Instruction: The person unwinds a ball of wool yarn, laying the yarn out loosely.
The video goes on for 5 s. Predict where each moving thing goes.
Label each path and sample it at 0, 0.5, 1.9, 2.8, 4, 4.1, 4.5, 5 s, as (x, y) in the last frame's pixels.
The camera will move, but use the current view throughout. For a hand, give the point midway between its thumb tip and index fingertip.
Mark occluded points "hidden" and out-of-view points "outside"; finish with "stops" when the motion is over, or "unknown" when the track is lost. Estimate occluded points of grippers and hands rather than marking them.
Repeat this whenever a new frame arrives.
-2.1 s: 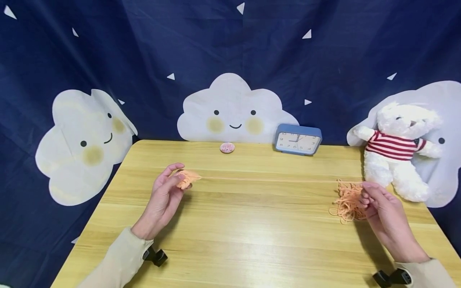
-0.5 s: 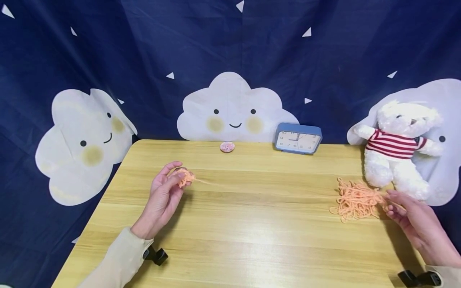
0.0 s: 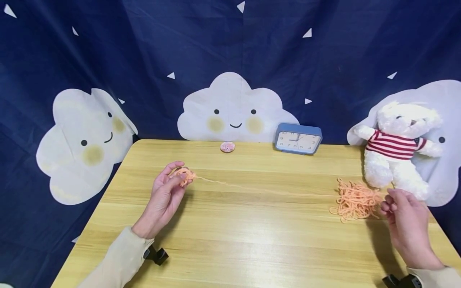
right hand: (389, 193) (339, 183) (227, 188) (275, 174) (336, 178) (342, 178) (367, 181) (394, 189)

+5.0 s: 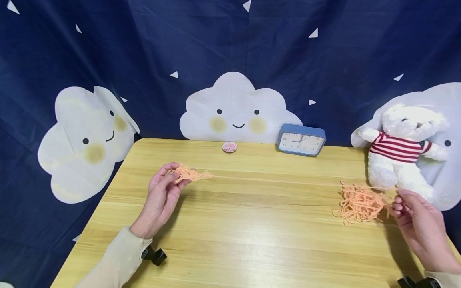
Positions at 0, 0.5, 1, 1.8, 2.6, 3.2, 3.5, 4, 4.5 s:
peach wool yarn: (187, 174) (179, 182) (178, 182) (185, 179) (187, 178) (187, 179) (185, 180) (179, 181) (178, 182)
left hand: (176, 170) (174, 168) (177, 165) (184, 168) (186, 167) (185, 167) (185, 167) (181, 167) (179, 167)
right hand: (399, 193) (418, 198) (403, 203) (397, 191) (306, 195) (297, 202) (319, 198) (362, 190) (399, 193)

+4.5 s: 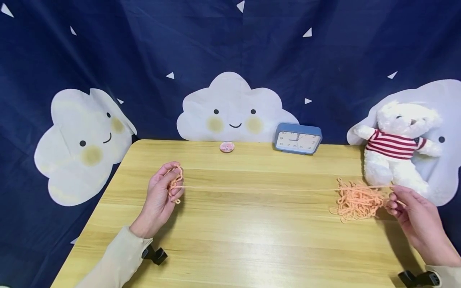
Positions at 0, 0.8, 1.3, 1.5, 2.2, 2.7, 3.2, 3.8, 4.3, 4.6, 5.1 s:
peach wool yarn: (176, 182) (177, 180) (180, 179) (180, 179) (181, 178) stops
right hand: (394, 190) (388, 197) (395, 191) (382, 188) (295, 189) (261, 195) (276, 196) (309, 191) (337, 193) (355, 190) (384, 191)

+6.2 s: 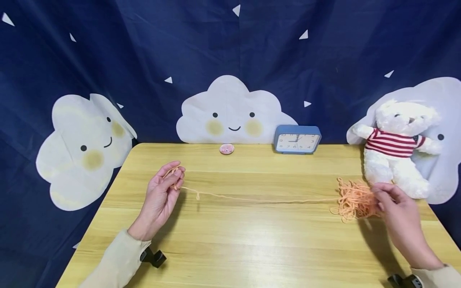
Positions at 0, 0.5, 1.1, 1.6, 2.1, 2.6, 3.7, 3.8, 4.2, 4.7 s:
peach wool yarn: (176, 178) (181, 174) (181, 173) (181, 173) (186, 179) (189, 178) (189, 182) (186, 182) (181, 185) (179, 180)
left hand: (178, 167) (183, 173) (182, 172) (180, 172) (185, 175) (186, 175) (183, 175) (182, 174) (179, 173) (177, 171)
right hand: (370, 189) (291, 197) (247, 202) (254, 201) (286, 185) (313, 180) (368, 180) (373, 181) (387, 182) (405, 188)

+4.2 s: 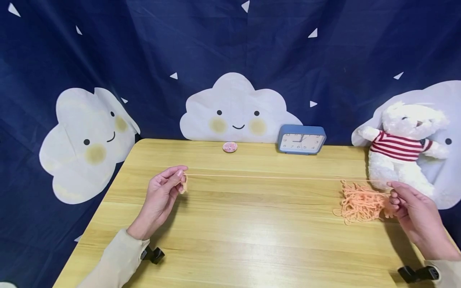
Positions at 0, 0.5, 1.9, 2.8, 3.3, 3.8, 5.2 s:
peach wool yarn: (184, 182) (182, 177) (188, 175) (188, 175) (193, 176) (254, 173) (362, 201)
left hand: (183, 170) (180, 169) (186, 168) (186, 167) (187, 170) (185, 170) (204, 186)
right hand: (392, 186) (410, 192) (286, 189) (270, 190) (301, 177) (325, 176) (388, 190)

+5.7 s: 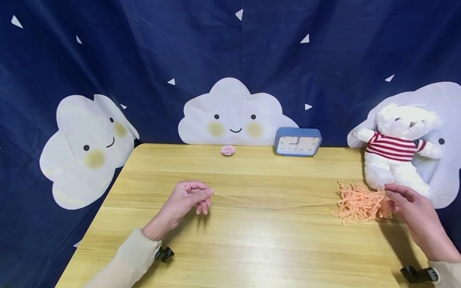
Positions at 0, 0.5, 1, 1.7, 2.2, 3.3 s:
left hand: (212, 194) (214, 192) (214, 188) (228, 190) (243, 186) unknown
right hand: (385, 191) (321, 182) (262, 200) (307, 192) (350, 193) unknown

